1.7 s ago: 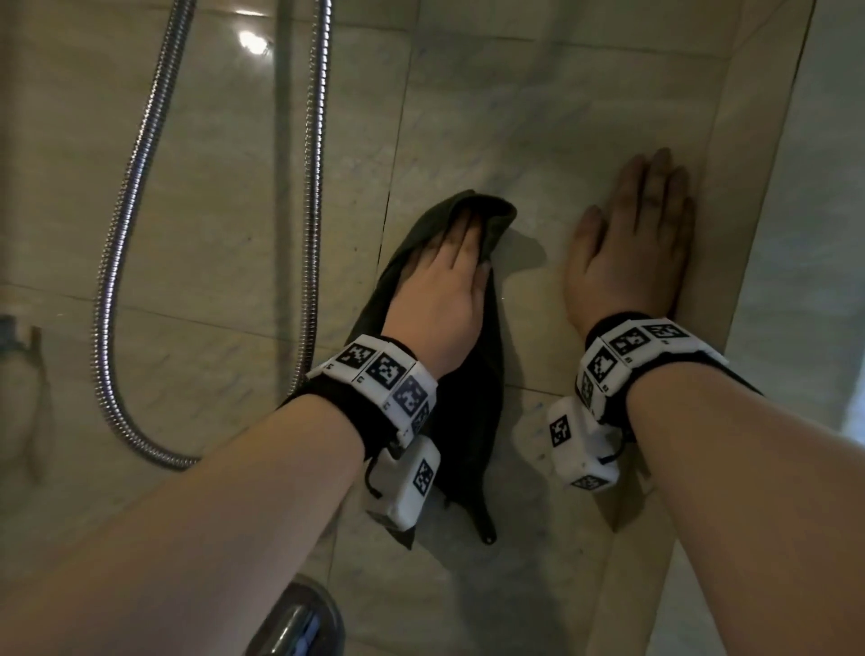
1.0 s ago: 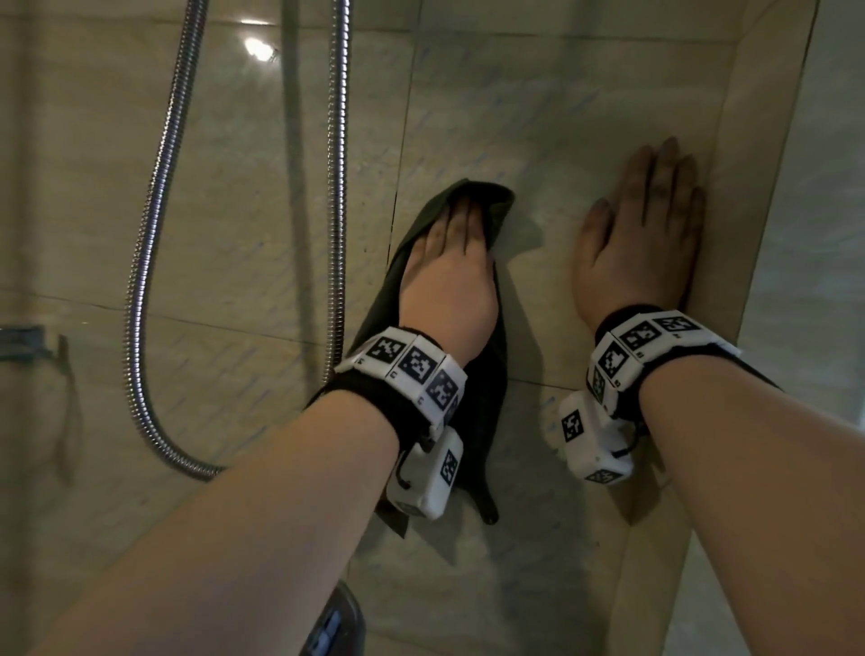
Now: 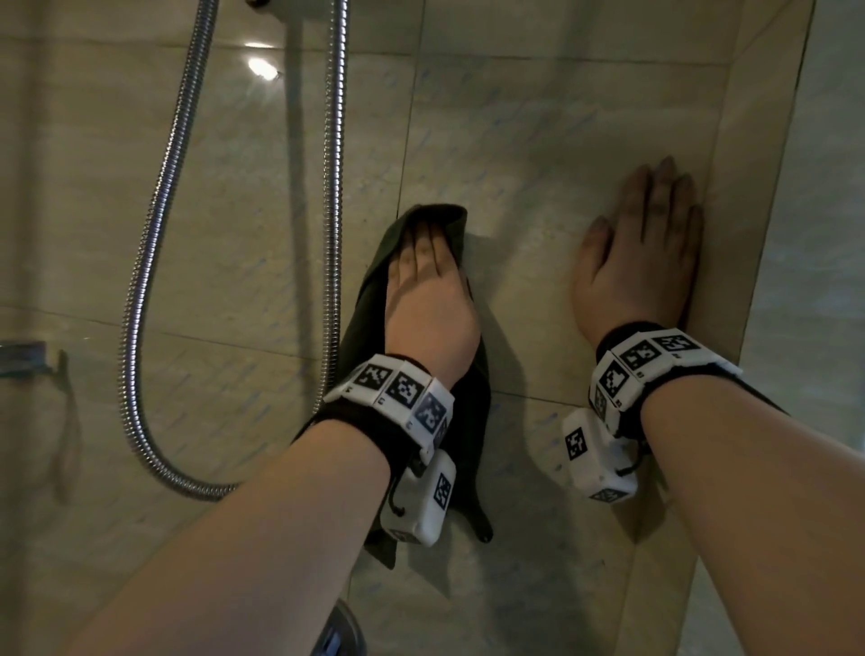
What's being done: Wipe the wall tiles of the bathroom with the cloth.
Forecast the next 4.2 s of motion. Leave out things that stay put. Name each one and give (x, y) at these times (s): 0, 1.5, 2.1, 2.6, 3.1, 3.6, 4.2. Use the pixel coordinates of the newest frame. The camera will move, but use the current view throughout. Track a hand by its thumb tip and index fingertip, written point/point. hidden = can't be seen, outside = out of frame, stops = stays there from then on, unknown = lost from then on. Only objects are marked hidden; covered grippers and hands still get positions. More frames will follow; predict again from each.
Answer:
dark green cloth: (468, 385) (473, 380) (483, 358) (495, 370) (482, 338) (494, 363) (494, 329)
left hand: (455, 273)/(426, 221) (495, 278)/(490, 226) (522, 256)/(520, 200) (510, 264)/(500, 212) (502, 225)/(491, 169) (513, 264)/(501, 216) (541, 227)/(546, 186)

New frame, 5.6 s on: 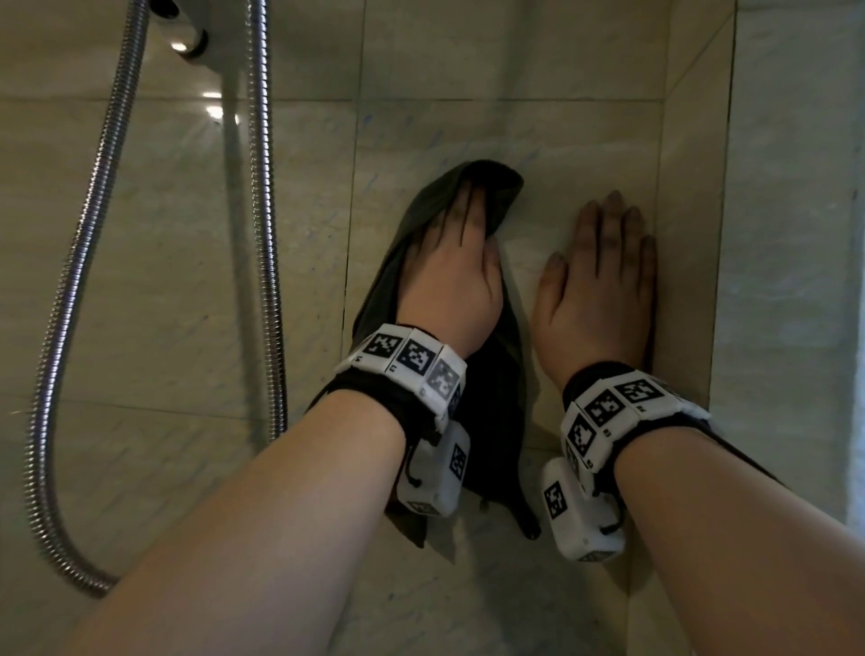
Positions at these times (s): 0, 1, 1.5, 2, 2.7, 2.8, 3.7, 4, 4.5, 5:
dark green cloth: (487, 363) (444, 349) (447, 395) (421, 360) (431, 392) (435, 371) (435, 367) (421, 335) (466, 297) (461, 354)
left hand: (487, 242)/(472, 189) (423, 220)/(380, 174) (431, 273)/(393, 237) (428, 233)/(402, 177) (455, 284)/(455, 225) (462, 253)/(462, 197) (473, 253)/(477, 196) (495, 245)/(511, 201) (527, 186)/(540, 133) (502, 241)/(502, 186)

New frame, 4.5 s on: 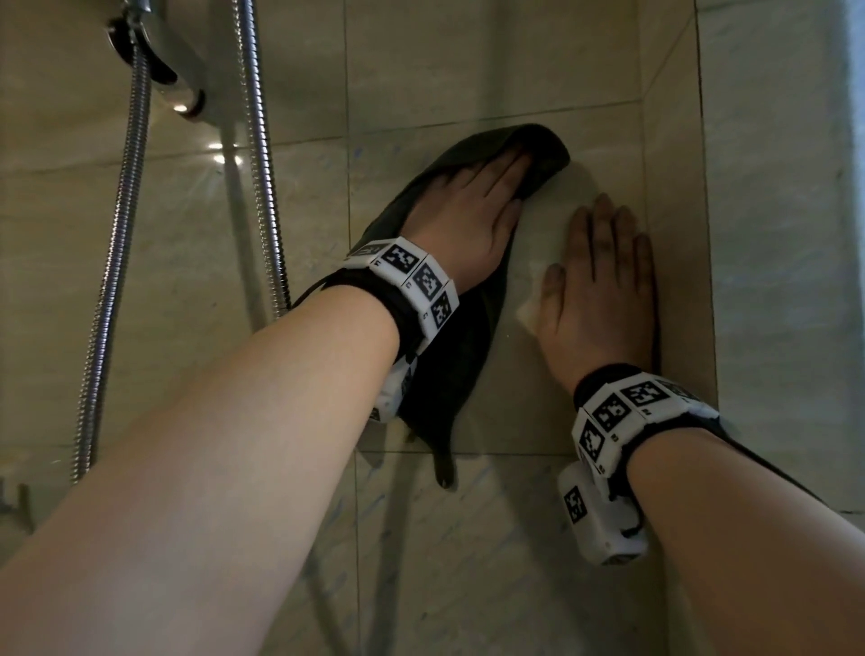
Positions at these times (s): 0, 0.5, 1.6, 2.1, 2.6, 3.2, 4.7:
dark green cloth: (468, 311) (469, 368) (465, 338) (428, 394) (419, 308) (436, 302) (395, 514)
left hand: (515, 199)/(522, 147) (497, 255)/(491, 202) (464, 219)/(442, 164) (453, 279)/(435, 219) (429, 197)/(411, 143) (405, 179)/(362, 140) (368, 395)/(369, 350)
right hand: (559, 265)/(588, 211) (559, 265)/(588, 213) (557, 265)/(587, 211) (556, 266)/(586, 211) (554, 267)/(587, 211) (556, 265)/(588, 213) (537, 305)/(556, 243)

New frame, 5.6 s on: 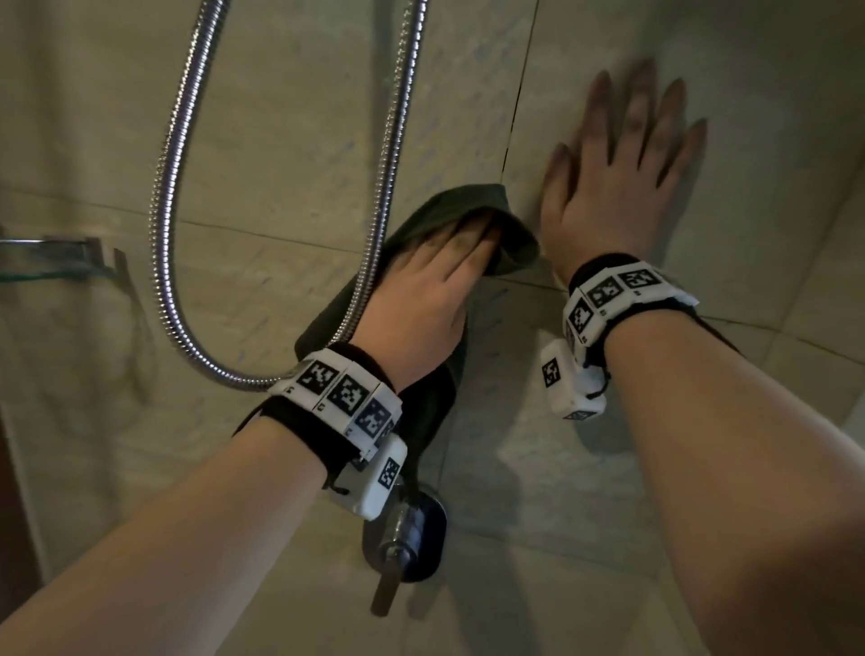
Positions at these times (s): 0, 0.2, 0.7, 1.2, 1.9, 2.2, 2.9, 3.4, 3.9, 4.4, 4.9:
dark green cloth: (439, 372) (445, 374) (405, 388) (473, 240) (346, 321) (477, 215) (442, 241) (476, 244) (405, 235) (457, 246) (415, 247)
left hand: (459, 286)/(480, 240) (450, 301)/(476, 265) (448, 307)/(466, 292) (457, 289)/(479, 240) (446, 276)/(455, 216) (467, 280)/(492, 217) (443, 280)/(432, 211) (471, 301)/(491, 245) (400, 291)/(417, 239) (459, 304)/(470, 250) (418, 301)/(426, 253)

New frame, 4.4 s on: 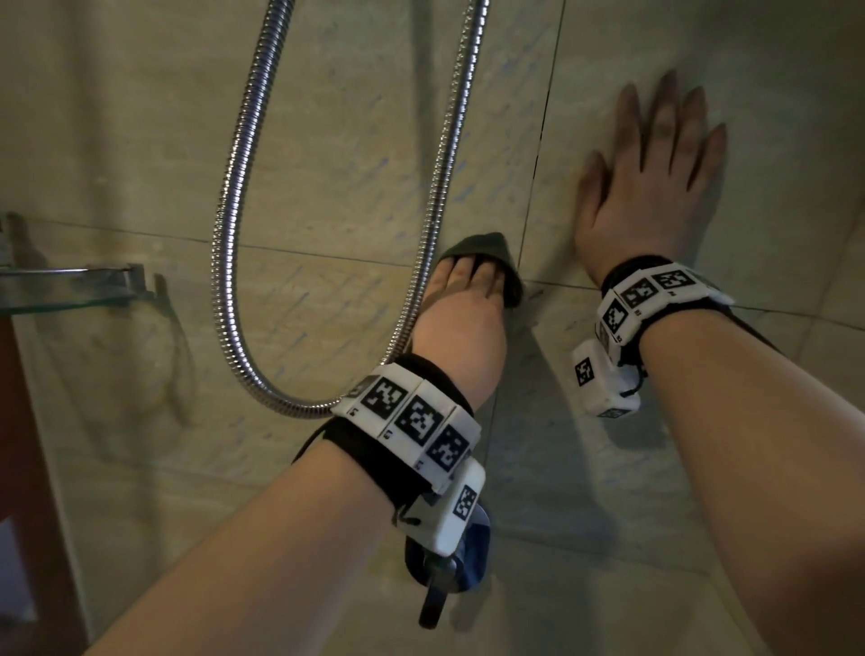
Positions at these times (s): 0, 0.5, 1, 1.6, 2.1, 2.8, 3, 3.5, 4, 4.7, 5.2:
dark green cloth: (492, 252) (451, 255) (407, 243) (383, 240) (408, 232) (536, 239) (486, 382) (504, 290) (503, 293) (533, 297) (638, 251)
left hand: (497, 308)/(504, 255) (458, 307)/(461, 260) (416, 303)/(412, 247) (390, 295)/(394, 248) (404, 294)/(402, 220) (495, 292)/(531, 224) (492, 282)/(516, 197) (496, 188)/(520, 136) (469, 150)/(516, 169) (422, 155)/(447, 164) (427, 96)/(406, 87)
right hand: (598, 155)/(639, 85) (598, 153)/(639, 87) (597, 157)/(642, 87) (600, 159)/(641, 89) (599, 159)/(643, 91) (599, 155)/(640, 89) (597, 159)/(638, 91) (591, 154)/(583, 152) (536, 165)/(511, 177) (645, 131)/(604, 134) (671, 105)/(650, 107)

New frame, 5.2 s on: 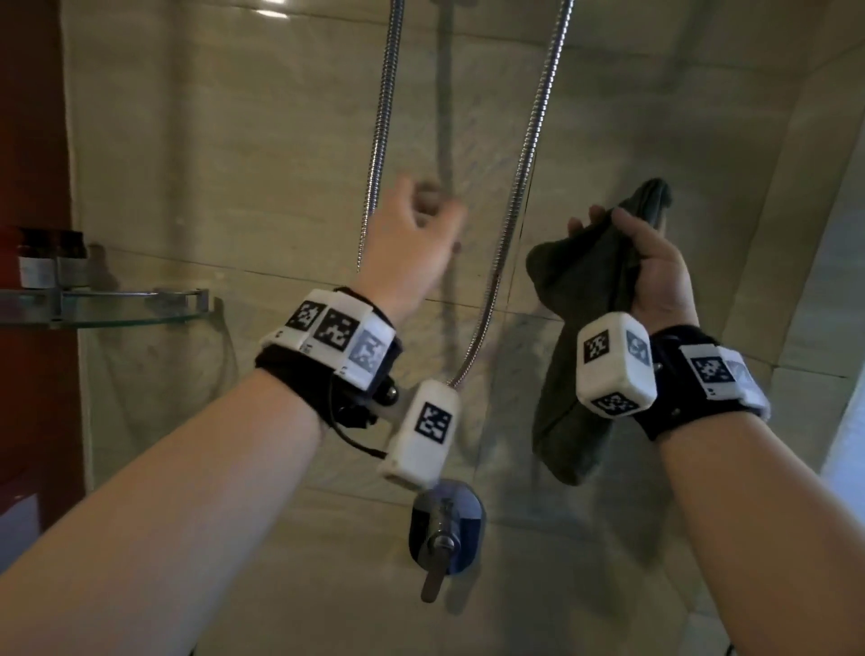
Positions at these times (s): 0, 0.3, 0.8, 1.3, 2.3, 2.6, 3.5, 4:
dark green cloth: (588, 298) (552, 341) (518, 373) (487, 376) (479, 387) (496, 380) (497, 364) (467, 374)
left hand: (458, 199)/(446, 194) (319, 214)/(304, 174) (326, 196)/(304, 158) stops
right hand: (603, 215)/(594, 208) (529, 249)/(565, 220) (506, 282)/(519, 259) (464, 287)/(469, 262) (471, 299)/(484, 271) (501, 283)/(516, 260) (498, 267)/(514, 245) (475, 289)/(486, 282)

